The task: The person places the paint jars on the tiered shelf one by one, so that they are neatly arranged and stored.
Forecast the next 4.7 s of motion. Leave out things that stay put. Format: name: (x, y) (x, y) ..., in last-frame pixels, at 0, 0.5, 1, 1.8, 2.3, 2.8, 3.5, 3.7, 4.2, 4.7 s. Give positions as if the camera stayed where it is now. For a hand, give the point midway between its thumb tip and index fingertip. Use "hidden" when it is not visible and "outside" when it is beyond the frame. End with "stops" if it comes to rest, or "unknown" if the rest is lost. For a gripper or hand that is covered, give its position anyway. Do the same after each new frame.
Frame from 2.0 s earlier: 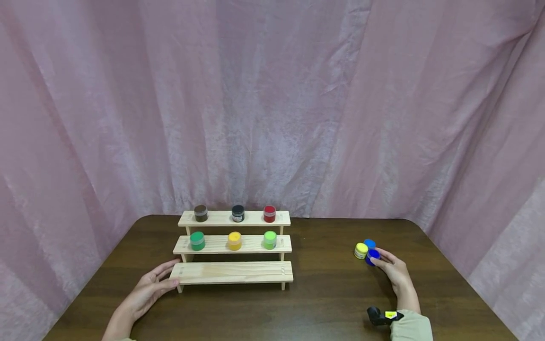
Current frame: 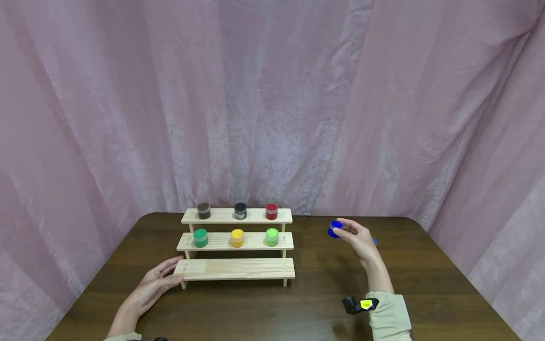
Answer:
dark blue paint jar: (336, 229) (314, 227) (292, 227) (236, 241) (212, 257) (200, 262) (196, 268) stops
right hand: (333, 223) (311, 221) (288, 222) (233, 237) (210, 251) (197, 257) (193, 263) (194, 262) (195, 262) (201, 257)

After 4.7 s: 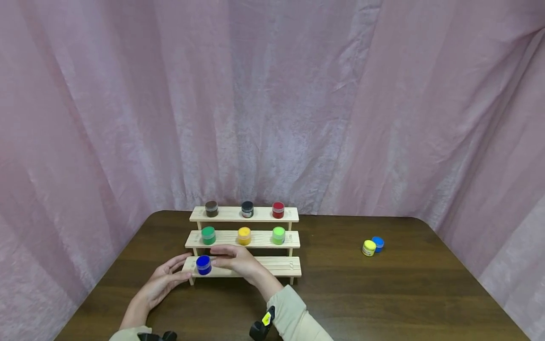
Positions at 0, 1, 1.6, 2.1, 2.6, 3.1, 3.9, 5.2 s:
right hand: (209, 254) (251, 241) (279, 233) (299, 233) (321, 236) (341, 240) (378, 234) (375, 239)

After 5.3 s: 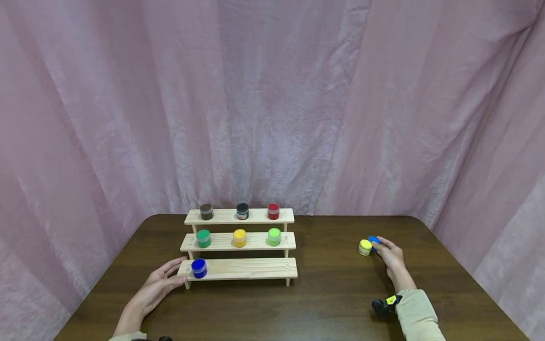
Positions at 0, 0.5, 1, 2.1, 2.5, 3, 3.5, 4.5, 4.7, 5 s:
light blue paint jar: (374, 243) (374, 244) (381, 239) (349, 222) (338, 214) (323, 209) (304, 214) (265, 232) (260, 237) (251, 249)
right hand: (371, 239) (373, 238) (380, 233) (351, 216) (339, 207) (325, 204) (306, 208) (265, 225) (260, 230) (249, 242)

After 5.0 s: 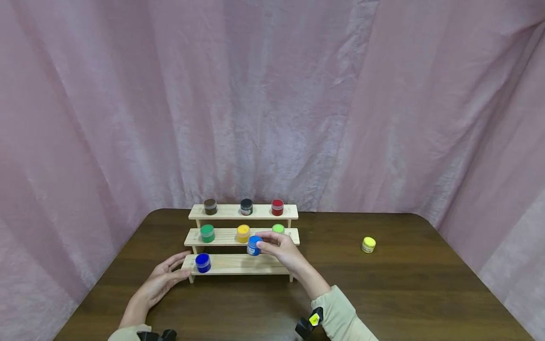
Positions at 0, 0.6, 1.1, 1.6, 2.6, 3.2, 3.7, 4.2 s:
light blue paint jar: (255, 245) (243, 262) stops
right hand: (253, 238) (241, 255) (241, 255) (249, 251) (298, 219) (345, 214) (366, 219) (372, 226)

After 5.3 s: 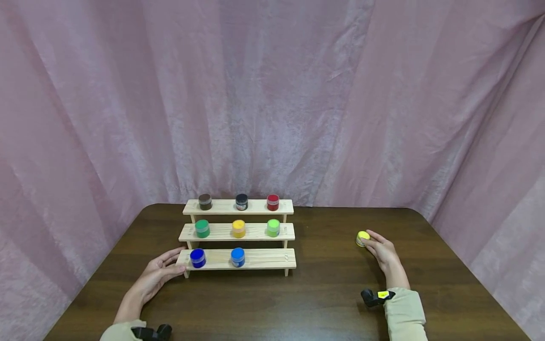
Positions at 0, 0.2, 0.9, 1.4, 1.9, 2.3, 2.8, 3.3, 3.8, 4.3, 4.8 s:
lemon yellow paint jar: (363, 239) (363, 239) (363, 239) (361, 236) (355, 229) (344, 221) (318, 221) (297, 226) (287, 233) (275, 244) (273, 254)
right hand: (360, 234) (359, 235) (360, 236) (357, 231) (353, 224) (343, 216) (315, 217) (295, 223) (284, 230) (272, 240) (270, 249)

